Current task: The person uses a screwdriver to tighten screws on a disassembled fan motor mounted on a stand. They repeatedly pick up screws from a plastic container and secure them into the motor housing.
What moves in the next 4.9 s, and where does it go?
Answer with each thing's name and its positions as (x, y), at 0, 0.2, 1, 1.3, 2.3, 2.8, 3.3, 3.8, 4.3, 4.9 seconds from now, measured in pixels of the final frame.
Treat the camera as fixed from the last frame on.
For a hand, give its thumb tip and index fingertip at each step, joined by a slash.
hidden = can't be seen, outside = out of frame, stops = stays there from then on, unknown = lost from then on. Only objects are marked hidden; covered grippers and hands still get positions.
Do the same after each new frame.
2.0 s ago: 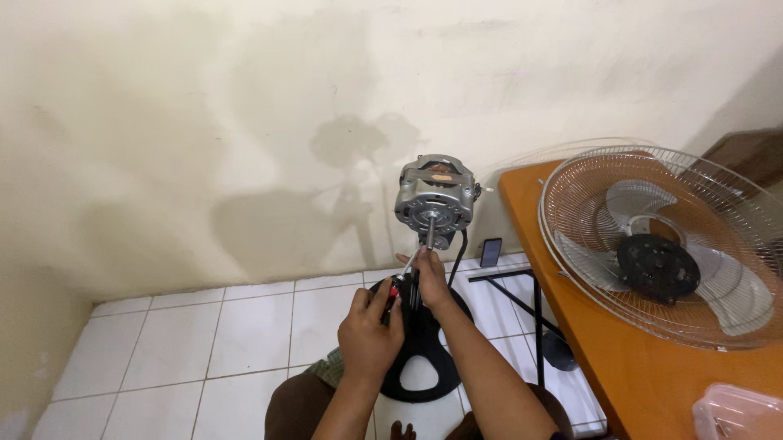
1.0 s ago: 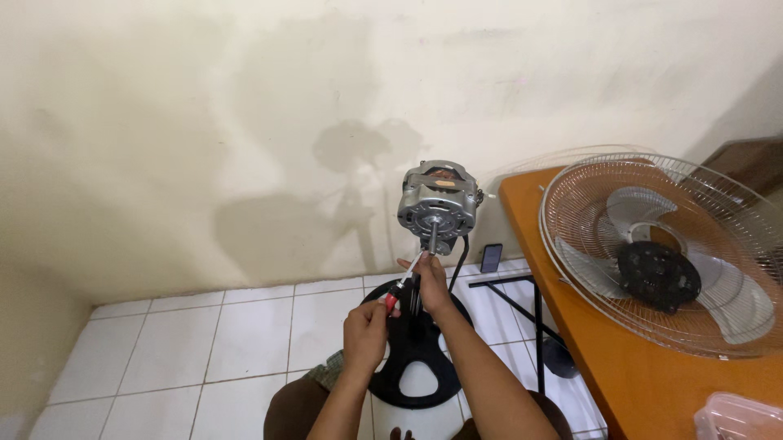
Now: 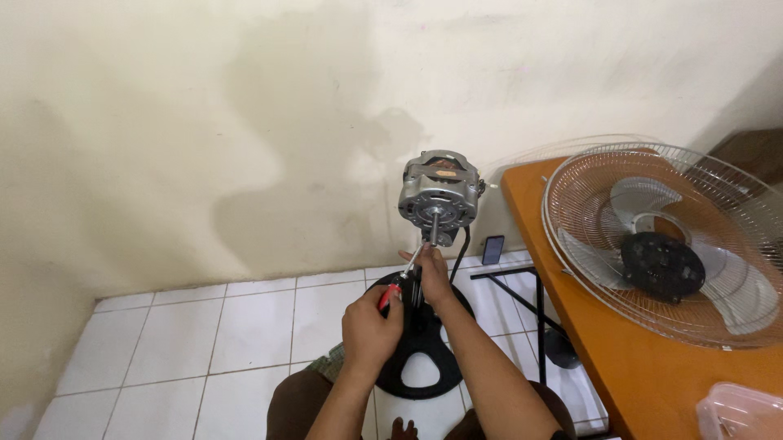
red and black screwdriver: (398, 282) (401, 281) (400, 281) (401, 281) (401, 278) (400, 278) (401, 278) (376, 286) (387, 292) (513, 312)
left hand: (398, 292)/(394, 290) (401, 299)/(393, 286) (399, 296)/(389, 281) (400, 287)/(396, 281) (394, 283)/(396, 287) (402, 288)/(397, 271) (402, 293)/(401, 271) (376, 303)/(372, 279) (387, 308)/(384, 282) (508, 326)/(512, 301)
right hand: (429, 241)/(418, 255) (428, 241)/(418, 256) (430, 241)/(419, 254) (429, 241)/(418, 253) (429, 240)/(419, 254) (431, 239)/(420, 251) (429, 240)/(418, 252) (417, 252)/(406, 252) (442, 277)/(431, 271) (579, 338)/(556, 323)

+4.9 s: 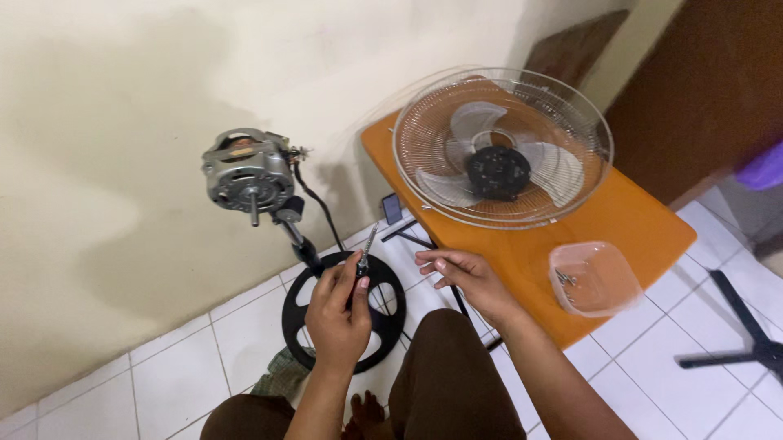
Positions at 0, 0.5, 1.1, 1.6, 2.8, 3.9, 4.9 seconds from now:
red and black screwdriver: (363, 263) (461, 256) (463, 256) (460, 208) (479, 206) (464, 185) (480, 212)
left hand: (364, 277)/(358, 253) (459, 271)/(461, 246) (464, 269)/(462, 248) (460, 216)/(460, 199) (478, 211)/(481, 198) (461, 188)/(467, 176) (476, 218)/(483, 204)
right hand: (437, 262)/(420, 257) (534, 275)/(517, 269) (522, 179)/(531, 158) (521, 184)/(535, 159) (514, 196)/(527, 170) (495, 200)/(516, 145) (562, 206)/(570, 185)

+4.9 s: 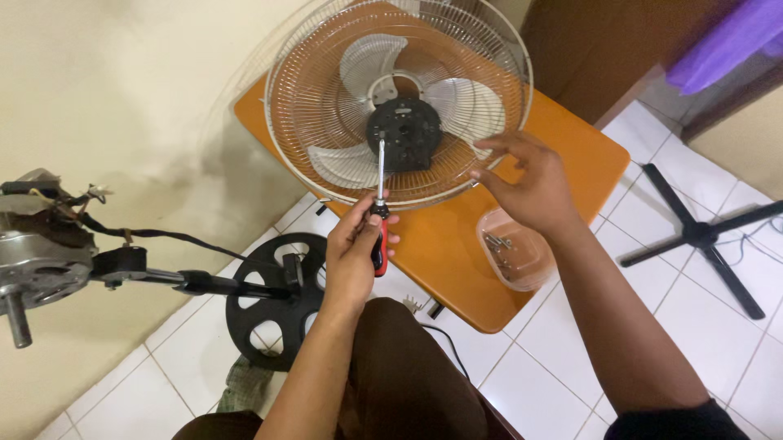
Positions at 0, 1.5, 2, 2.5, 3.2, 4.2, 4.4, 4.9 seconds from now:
red and black screwdriver: (380, 208) (447, 252) (448, 252) (451, 251) (432, 300) outside outside outside
long silver screw: hidden hidden hidden (517, 228) (477, 302) (183, 408) (98, 424) (15, 419)
small metal nut: hidden hidden hidden hidden hidden hidden (176, 358) (110, 243)
left hand: (376, 218)/(383, 194) (445, 264)/(449, 244) (446, 263)/(450, 243) (445, 259)/(455, 241) (442, 302)/(449, 301) outside/(168, 432) outside/(100, 435) outside/(24, 429)
right hand: (477, 177)/(482, 147) (499, 248)/(503, 246) (503, 243)/(505, 241) (520, 231)/(521, 223) (479, 306)/(471, 302) (208, 398)/(198, 400) (183, 356)/(172, 359) (116, 242)/(110, 250)

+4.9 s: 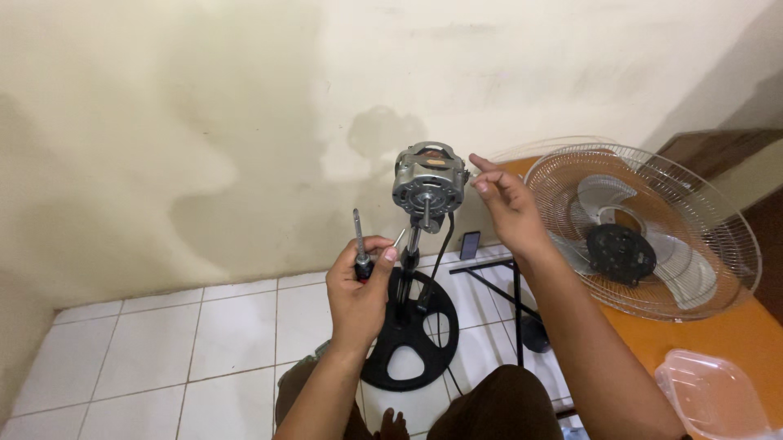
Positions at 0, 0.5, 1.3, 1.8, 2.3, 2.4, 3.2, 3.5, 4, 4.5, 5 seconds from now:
red and black screwdriver: (362, 257) (393, 222) (413, 187) (414, 194) (415, 198) (413, 202) (383, 200) (392, 198) (383, 202) (389, 206) (416, 213)
long silver screw: (399, 237) (427, 211) hidden hidden hidden hidden hidden hidden hidden hidden hidden
small metal nut: (475, 182) (452, 209) hidden hidden hidden hidden hidden hidden (451, 198) (454, 197) (446, 193)
left hand: (393, 250)/(392, 246) (421, 219)/(416, 214) (421, 194)/(415, 190) (421, 194)/(421, 182) (421, 199)/(420, 185) (422, 200)/(421, 183) (407, 189)/(403, 184) (411, 191)/(408, 183) (407, 192)/(401, 188) (414, 198)/(411, 189) (440, 210)/(440, 197)
right hand: (478, 184)/(470, 186) (458, 213)/(453, 210) (441, 227)/(439, 222) (438, 229)/(436, 225) (433, 230)/(431, 225) (435, 230)/(432, 223) (423, 239)/(419, 233) (422, 239)/(418, 232) (459, 205)/(456, 193) (459, 202)/(456, 187) (450, 197)/(444, 185)

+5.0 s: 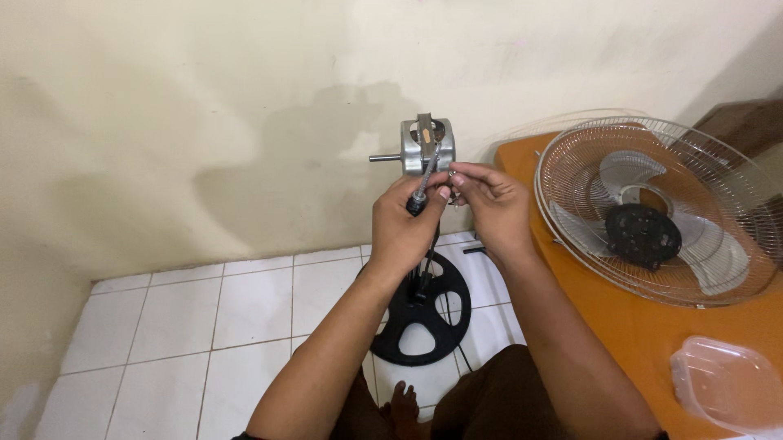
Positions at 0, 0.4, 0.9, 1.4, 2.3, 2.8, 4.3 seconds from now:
red and black screwdriver: (420, 194) (415, 193) (401, 184) stops
left hand: (445, 191)/(444, 177) (440, 187)/(440, 174) (423, 183)/(417, 162) stops
right hand: (456, 179)/(450, 166) (454, 176)/(451, 165) (450, 167)/(448, 153) stops

